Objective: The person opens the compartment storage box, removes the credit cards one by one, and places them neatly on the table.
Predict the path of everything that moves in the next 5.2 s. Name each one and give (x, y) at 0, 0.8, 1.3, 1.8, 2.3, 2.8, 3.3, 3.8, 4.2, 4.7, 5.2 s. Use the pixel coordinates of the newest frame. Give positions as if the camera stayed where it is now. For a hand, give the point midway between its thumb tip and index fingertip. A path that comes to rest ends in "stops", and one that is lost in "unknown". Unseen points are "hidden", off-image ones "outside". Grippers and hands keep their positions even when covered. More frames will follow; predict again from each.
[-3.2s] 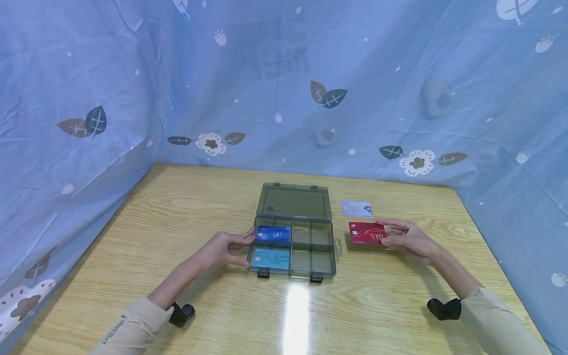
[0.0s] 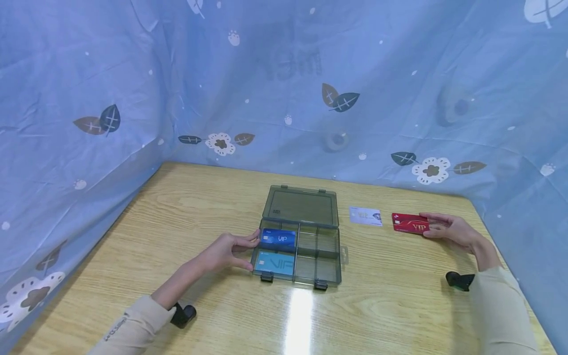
right hand: (423, 224) (421, 225) (420, 225) (420, 225) (425, 216) (412, 223) (398, 237) (377, 246) (358, 254) (332, 261) (310, 262)

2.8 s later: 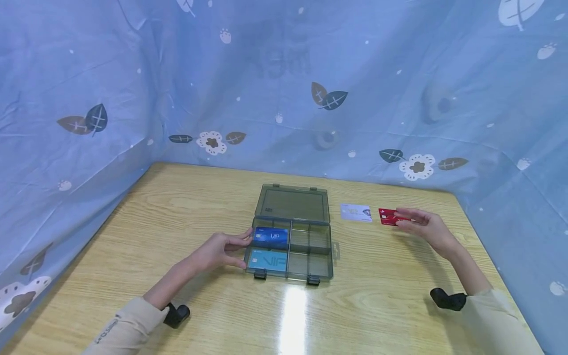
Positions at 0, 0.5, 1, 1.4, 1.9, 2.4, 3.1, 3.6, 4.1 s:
right hand: (401, 218) (388, 232) (367, 241) (349, 249) (325, 256) (303, 258) (288, 259) (282, 261) (288, 267)

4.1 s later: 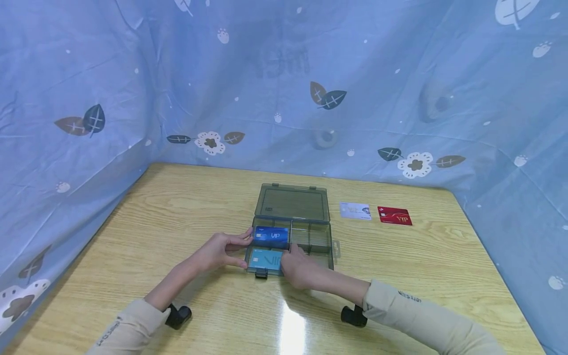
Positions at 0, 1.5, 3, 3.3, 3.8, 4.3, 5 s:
turquoise VIP card: (268, 259) (267, 258) (267, 255) (269, 252) (278, 251) (292, 251) (320, 244)
right hand: (289, 266) (283, 258) (272, 257) (278, 254) (288, 252) (305, 252) (332, 246)

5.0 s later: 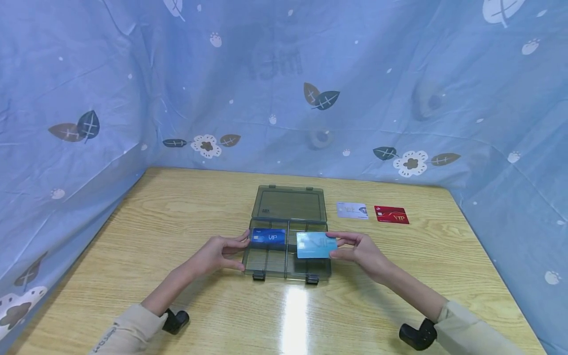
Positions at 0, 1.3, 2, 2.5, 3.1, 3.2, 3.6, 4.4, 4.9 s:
turquoise VIP card: (317, 245) (366, 237) (365, 237) (360, 234) stops
right hand: (329, 246) (378, 239) (377, 237) (373, 234) (371, 235) stops

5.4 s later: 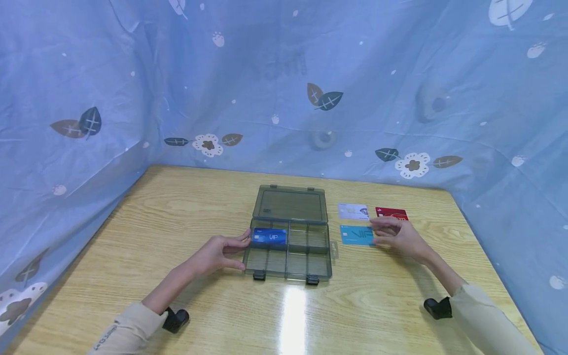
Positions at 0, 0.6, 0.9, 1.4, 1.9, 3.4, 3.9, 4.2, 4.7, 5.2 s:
dark blue VIP card: (270, 237) (270, 237) (270, 237) (270, 237) (269, 237) (266, 231) (274, 229) (288, 229) (313, 232) (355, 230)
right hand: (374, 232) (353, 235) (329, 238) (292, 237) (283, 245) (273, 228) (283, 224) (299, 225) (327, 228) (368, 227)

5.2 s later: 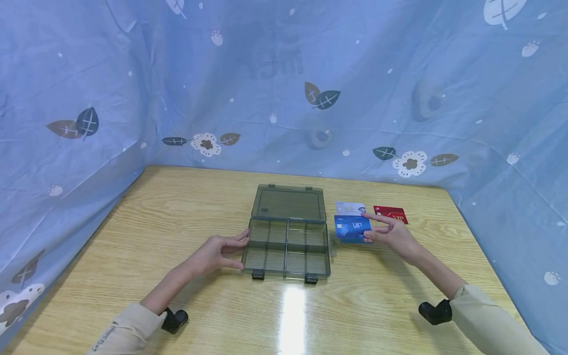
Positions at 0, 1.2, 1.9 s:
dark blue VIP card: (353, 229) (402, 237) hidden
right hand: (366, 225) (415, 234) unknown

